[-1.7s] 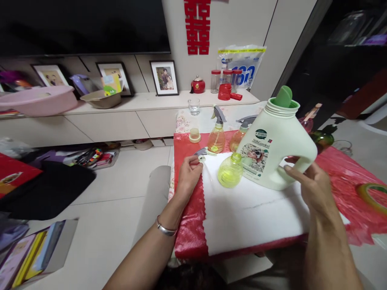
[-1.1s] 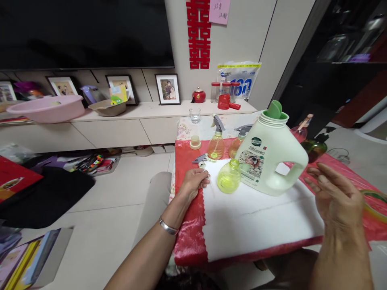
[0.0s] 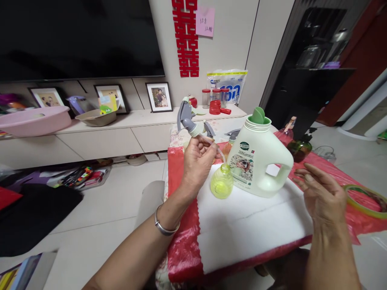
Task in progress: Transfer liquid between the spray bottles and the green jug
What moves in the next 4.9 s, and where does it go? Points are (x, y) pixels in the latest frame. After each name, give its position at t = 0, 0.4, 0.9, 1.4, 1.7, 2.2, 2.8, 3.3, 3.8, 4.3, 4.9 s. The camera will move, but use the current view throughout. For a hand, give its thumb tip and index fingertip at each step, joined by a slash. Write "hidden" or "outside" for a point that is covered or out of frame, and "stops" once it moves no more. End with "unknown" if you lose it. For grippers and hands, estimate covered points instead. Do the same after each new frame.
grey trigger spray head: (188, 118) (208, 131) (212, 145) (229, 150) (230, 153) (225, 157) stops
left hand: (217, 144)/(211, 143) (224, 158)/(222, 157) (223, 165)/(226, 168) (225, 170)/(234, 169) (225, 170)/(228, 169) (226, 177)/(223, 164) (226, 177)/(224, 164) (229, 171)/(227, 163) (227, 169)/(228, 162) stops
right hand: (303, 178)/(305, 165) (317, 177)/(320, 164) (269, 179)/(270, 164) (237, 185)/(232, 162) (238, 182)/(233, 163) (235, 181)/(227, 166) (234, 180)/(227, 167) (233, 181)/(225, 168) (237, 175)/(234, 164) (235, 173)/(226, 163) (233, 171)/(226, 165)

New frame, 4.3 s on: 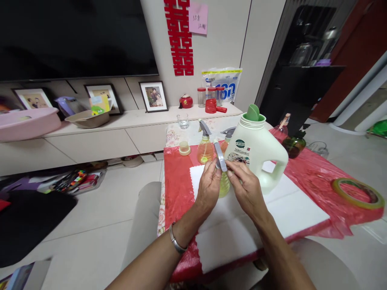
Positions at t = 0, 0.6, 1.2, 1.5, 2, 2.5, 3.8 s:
left hand: (221, 167)/(225, 158) (222, 166)/(225, 158) (219, 165)/(221, 159) (220, 167)/(222, 161) (218, 169)/(219, 162) (220, 170)/(216, 164) (219, 171)/(215, 163)
right hand: (231, 171)/(223, 162) (229, 169)/(222, 163) (225, 168)/(221, 162) (224, 169)/(221, 163) (225, 170)/(222, 165) (222, 175)/(218, 166) (211, 186)/(213, 172)

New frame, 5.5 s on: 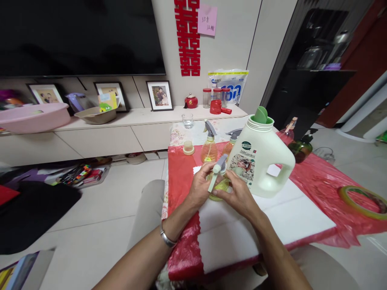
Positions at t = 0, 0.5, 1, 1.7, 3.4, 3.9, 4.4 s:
yellow spray bottle body: (220, 186) (221, 187) (217, 186) (220, 186) hidden (318, 162) (318, 162)
grey trigger spray head: (220, 165) (216, 165) (217, 163) (234, 161) hidden (335, 142) (335, 142)
left hand: (223, 175)/(220, 166) (223, 173)/(220, 167) (211, 171)/(213, 167) (205, 171)/(212, 170) (217, 176)/(217, 173) (215, 176)/(218, 171) (231, 130)/(239, 118)
right hand: (214, 189)/(216, 172) (215, 188)/(218, 176) (214, 188)/(219, 169) (215, 188)/(228, 167) unknown

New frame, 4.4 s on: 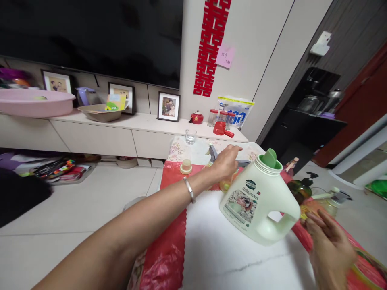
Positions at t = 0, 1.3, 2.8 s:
yellow spray bottle body: (227, 184) (219, 190) (219, 235)
grey trigger spray head: (242, 164) (207, 126) (190, 164)
left hand: (235, 162)/(244, 151) (208, 144)/(210, 134) (197, 172)/(196, 169)
right hand: (304, 218)/(319, 210) (308, 245)/(293, 221) (225, 257)/(219, 211)

